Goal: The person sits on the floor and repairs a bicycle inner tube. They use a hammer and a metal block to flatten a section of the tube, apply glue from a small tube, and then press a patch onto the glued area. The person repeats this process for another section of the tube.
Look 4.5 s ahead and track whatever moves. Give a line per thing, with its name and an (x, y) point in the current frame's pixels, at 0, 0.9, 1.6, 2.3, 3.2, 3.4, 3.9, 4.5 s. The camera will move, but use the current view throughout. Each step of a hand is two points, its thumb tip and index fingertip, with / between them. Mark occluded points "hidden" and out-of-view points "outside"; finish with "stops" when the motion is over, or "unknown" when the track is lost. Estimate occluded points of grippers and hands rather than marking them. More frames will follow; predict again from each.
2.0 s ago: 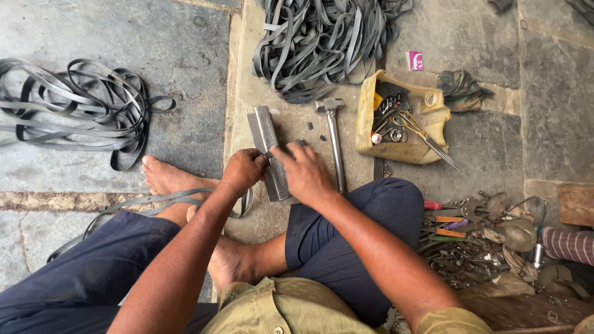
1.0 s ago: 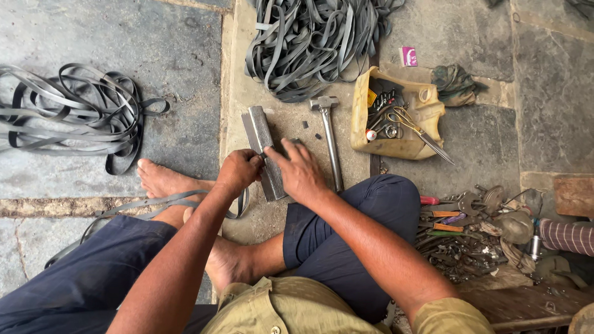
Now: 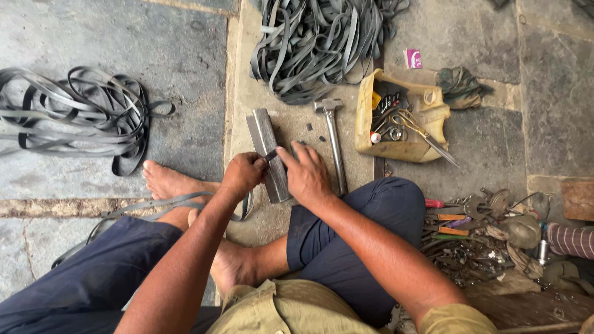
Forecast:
long gray rubber strip: (190, 197) (189, 196) (225, 190) (167, 133) (153, 122) (158, 164) (170, 164) (180, 160)
left hand: (263, 159)/(265, 168) (262, 161)/(265, 170) (214, 146)/(218, 151) (169, 143)/(175, 142) (163, 129)/(175, 128) (208, 143)/(216, 142) (224, 147)/(232, 148) (223, 153)/(231, 153)
right hand: (291, 168)/(279, 149) (293, 170)/(279, 152) (298, 190)/(280, 166) (299, 182)/(278, 157) (299, 184)/(278, 160) (296, 167)/(271, 140) (296, 164)/(270, 138) (247, 214)/(234, 183)

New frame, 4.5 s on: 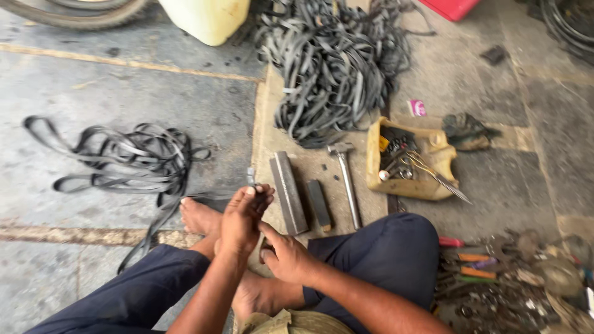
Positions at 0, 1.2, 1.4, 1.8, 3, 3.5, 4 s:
long gray rubber strip: (212, 196) (210, 197) (204, 198) (206, 198) (217, 225) (220, 230) (218, 231)
left hand: (248, 191)/(255, 191) (240, 190)/(247, 188) (236, 191)/(242, 191) (238, 195)/(245, 194) (283, 213)/(285, 212) (288, 224)/(289, 220) (293, 228)/(293, 222)
right hand: (267, 246)/(256, 217) (255, 266)/(250, 221) (258, 273)/(250, 228) (261, 264)/(252, 233) (301, 212)/(289, 204) (305, 226)/(300, 206) (307, 228)/(302, 212)

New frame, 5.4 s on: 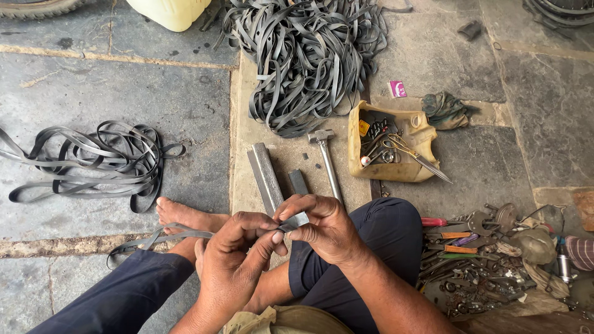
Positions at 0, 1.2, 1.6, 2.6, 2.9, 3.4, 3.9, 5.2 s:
long gray rubber strip: (193, 233) (170, 227) (173, 238) (180, 236) (195, 230) (212, 233) (210, 230) (207, 231)
steel hammer: (329, 167) (329, 167) (329, 167) (329, 167) (329, 167) (329, 167) (332, 168) (282, 176)
left hand: (276, 238)/(273, 228) (257, 230)/(254, 221) (256, 233)/(258, 220) (265, 230)/(270, 222) (266, 230)/(270, 221) (271, 244)/(270, 246) (264, 179)/(264, 182) (264, 178)/(260, 177)
right hand: (292, 237)/(286, 219) (295, 227)/(292, 214) (292, 232)/(293, 223) (280, 226)/(282, 219) (275, 222)/(282, 216) (299, 246)/(298, 234) (322, 163)/(322, 142) (288, 181)/(294, 171)

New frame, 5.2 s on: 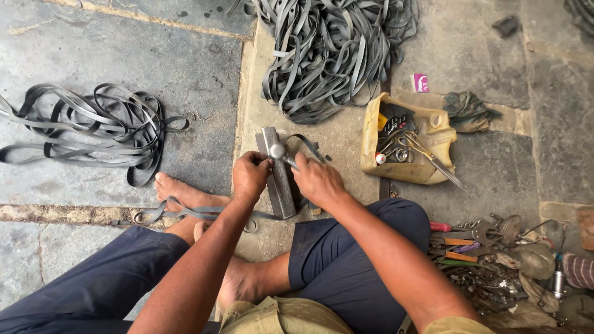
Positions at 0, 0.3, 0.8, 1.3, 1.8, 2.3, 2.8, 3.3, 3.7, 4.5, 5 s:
long gray rubber strip: (206, 211) (208, 210) (208, 210) (210, 209) (209, 209) (209, 209) (209, 209) (206, 209) (195, 213) outside (54, 106)
steel hammer: (293, 164) (298, 159) (292, 158) (292, 160) (296, 159) (298, 162) (291, 161) (308, 149) (351, 144) (343, 158) (343, 158)
left hand: (270, 161)/(266, 160) (270, 162)/(266, 158) (270, 163)/(265, 158) (271, 163)/(266, 157) (271, 161)/(267, 157) (271, 160)/(268, 156) (270, 161)/(267, 156) (265, 162)/(264, 158) (288, 181)/(288, 177) (242, 199)/(240, 201) (44, 68)/(40, 78)
right hand: (296, 168)/(303, 158) (296, 164)/(304, 155) (294, 163)/(301, 153) (295, 164)/(301, 159) (298, 164)/(305, 159) (298, 163)/(306, 157) (297, 166)/(300, 162) (305, 158)/(311, 155) (341, 151)/(352, 132) (320, 156)/(327, 147) (314, 156)/(319, 147)

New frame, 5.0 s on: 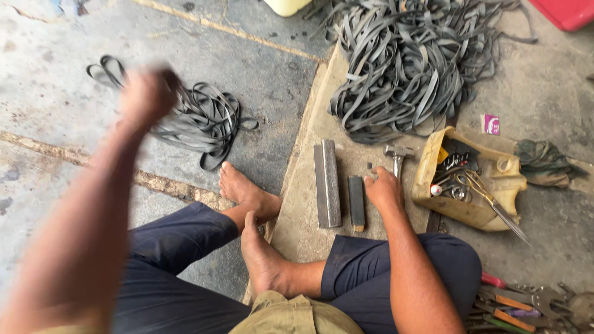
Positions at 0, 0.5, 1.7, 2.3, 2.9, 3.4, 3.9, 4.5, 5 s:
long gray rubber strip: (172, 93) (170, 105) hidden hidden hidden hidden hidden hidden hidden
long gray rubber strip: hidden hidden hidden (364, 123) (356, 121) (322, 182) (292, 199) (219, 243) (273, 236)
left hand: (175, 64)/(169, 71) (175, 123)/(157, 118) (261, 207)/(266, 206) (255, 220)/(258, 222) (252, 235)/(251, 235) (259, 223)/(275, 228) (254, 232)/(261, 232) (69, 193)/(75, 191) unknown
right hand: (366, 177)/(373, 170) (357, 179)/(367, 170) (355, 177)/(363, 171) (366, 129)/(360, 121) (345, 150)/(347, 154) (262, 267)/(266, 263) (263, 281)/(263, 270) (382, 267)/(385, 267) (571, 308)/(575, 311)

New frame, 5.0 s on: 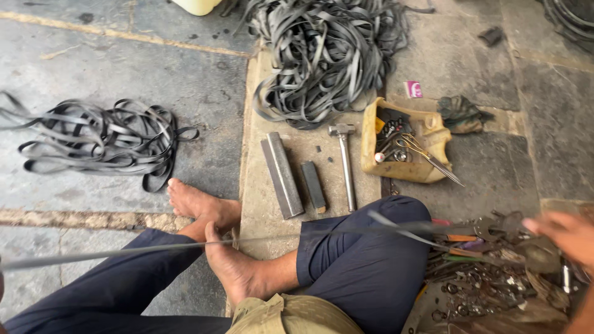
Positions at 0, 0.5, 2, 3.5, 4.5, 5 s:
long gray rubber strip: (241, 241) (287, 253) (247, 219) (289, 241) (272, 241) (272, 220)

